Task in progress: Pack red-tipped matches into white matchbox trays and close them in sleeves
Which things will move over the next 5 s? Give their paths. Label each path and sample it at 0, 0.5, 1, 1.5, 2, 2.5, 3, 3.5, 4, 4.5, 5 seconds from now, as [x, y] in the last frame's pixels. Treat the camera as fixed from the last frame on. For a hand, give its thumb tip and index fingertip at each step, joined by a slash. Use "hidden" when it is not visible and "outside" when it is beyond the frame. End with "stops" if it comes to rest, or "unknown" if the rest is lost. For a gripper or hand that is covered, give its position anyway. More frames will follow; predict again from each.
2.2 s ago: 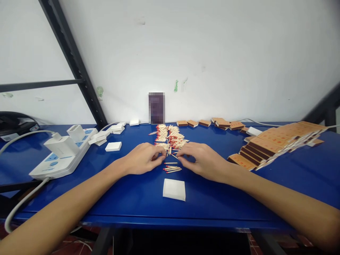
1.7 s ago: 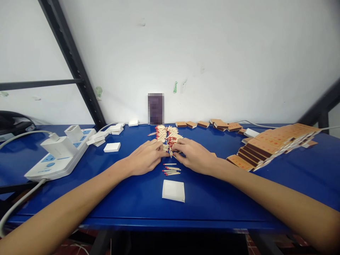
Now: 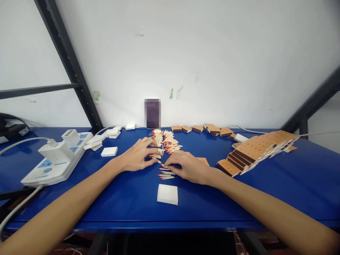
small bunch of red-tipped matches: [167, 174] [166, 174] [165, 172] [159, 170] stops
left hand: [157, 161]/[161, 157] [154, 160]/[160, 152] [155, 158]/[157, 156] [158, 160]/[158, 160] [154, 153]/[157, 154] [156, 158]/[158, 157] [158, 160]/[160, 157] [158, 163]/[160, 157] [158, 163]/[159, 158] [156, 160]/[162, 155] [154, 155]/[161, 155]
right hand: [168, 167]/[163, 168] [166, 177]/[163, 172] [163, 175]/[160, 175] [158, 171]/[157, 173] [170, 154]/[165, 153] [164, 153]/[164, 154] [166, 155]/[167, 158] [166, 154]/[169, 156] [164, 156]/[166, 157] [171, 158]/[174, 160] [167, 165]/[169, 168]

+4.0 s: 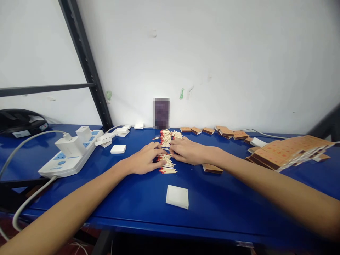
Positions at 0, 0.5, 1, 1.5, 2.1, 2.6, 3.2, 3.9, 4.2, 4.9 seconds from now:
left hand: [167, 162]/[168, 158] [165, 159]/[171, 154] [163, 153]/[170, 154] [160, 154]/[167, 154] [159, 151]/[161, 152] [156, 150]/[159, 151] [158, 151]/[166, 151] [162, 169]/[164, 171] [166, 185]/[168, 181] [169, 176]/[165, 171]
right hand: [173, 155]/[176, 157] [182, 158]/[184, 160] [177, 165]/[179, 168] [174, 153]/[174, 155] [178, 161]/[178, 163] [173, 156]/[175, 158] [174, 172]/[172, 173] [177, 179]/[177, 181] [177, 177]/[176, 179] [175, 175]/[173, 177]

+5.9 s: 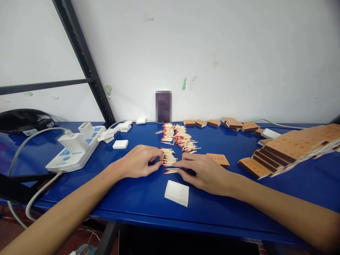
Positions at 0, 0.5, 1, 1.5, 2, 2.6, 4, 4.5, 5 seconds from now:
small bunch of red-tipped matches: [171, 171] [171, 170] [172, 171] [171, 171] [171, 169] [171, 170] [172, 165] [173, 164] [178, 187]
left hand: [161, 162]/[161, 164] [160, 161]/[161, 163] [160, 161]/[160, 163] [160, 160]/[161, 162] [160, 162]/[163, 165] [168, 173]/[167, 166] [170, 170]/[163, 166] [168, 167]/[164, 166] [177, 193]/[170, 193]
right hand: [180, 170]/[172, 170] [179, 171]/[173, 172] [181, 168]/[173, 166] [180, 169]/[172, 167] [181, 165]/[174, 165] [176, 171]/[172, 169] [175, 167]/[175, 166] [175, 166]/[177, 167] [184, 196]/[195, 199]

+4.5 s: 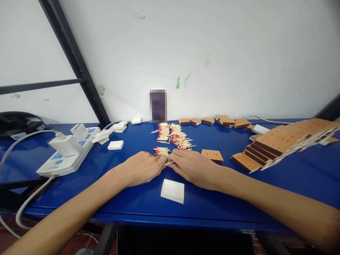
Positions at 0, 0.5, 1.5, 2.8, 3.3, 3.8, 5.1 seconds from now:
small bunch of red-tipped matches: [169, 163] [174, 185] [175, 181] [175, 185] stops
small bunch of red-tipped matches: hidden [164, 156] [164, 156] [164, 158] [165, 162] [166, 163] [167, 166]
left hand: [164, 166]/[160, 165] [172, 191]/[165, 191] [170, 191]/[167, 183] [157, 160]/[160, 160] [156, 160]/[160, 161] [158, 159]/[159, 159] [155, 158]/[161, 157]
right hand: [170, 164]/[172, 166] [179, 194]/[190, 195] [180, 182]/[186, 186] [177, 162]/[167, 160] [179, 167]/[170, 166] [179, 166]/[169, 164] [179, 163]/[168, 159]

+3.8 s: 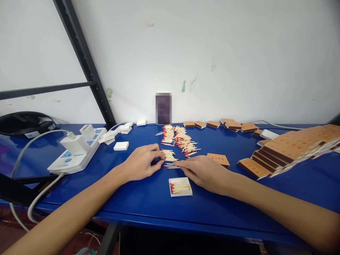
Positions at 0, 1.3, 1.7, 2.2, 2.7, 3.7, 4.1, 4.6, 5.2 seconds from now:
right hand: [184, 169]/[173, 166] [184, 166]/[173, 161] [184, 166]/[173, 161] [184, 167]/[173, 164] [185, 163]/[172, 162] [185, 164]/[173, 162] [185, 164]/[171, 159] stops

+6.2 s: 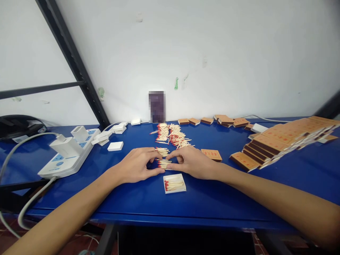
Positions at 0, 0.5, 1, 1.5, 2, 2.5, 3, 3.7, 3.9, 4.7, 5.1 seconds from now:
white matchbox tray: [174, 183] [174, 176] [174, 180] [173, 190] stops
small bunch of red-tipped matches: [165, 164] [165, 165] [166, 164] [165, 165] [166, 164] [166, 162] [167, 163] [171, 175] [172, 186] [172, 189] [174, 190]
left hand: [164, 170]/[162, 162] [164, 167]/[161, 167] [164, 166]/[162, 166] [163, 165]/[163, 165] [165, 165]/[163, 164] [166, 165]/[164, 165] [166, 166]/[164, 166] [172, 180]/[166, 181] [174, 191]/[169, 193] [166, 185]/[166, 186] [174, 180]/[169, 182]
right hand: [167, 165]/[166, 162] [167, 167]/[167, 168] [169, 167]/[169, 169] [168, 165]/[169, 169] [171, 166]/[171, 167] [170, 164]/[172, 165] [169, 165]/[173, 167] [176, 181]/[184, 180] [180, 191]/[187, 191] [177, 190]/[182, 192] [175, 167]/[174, 169]

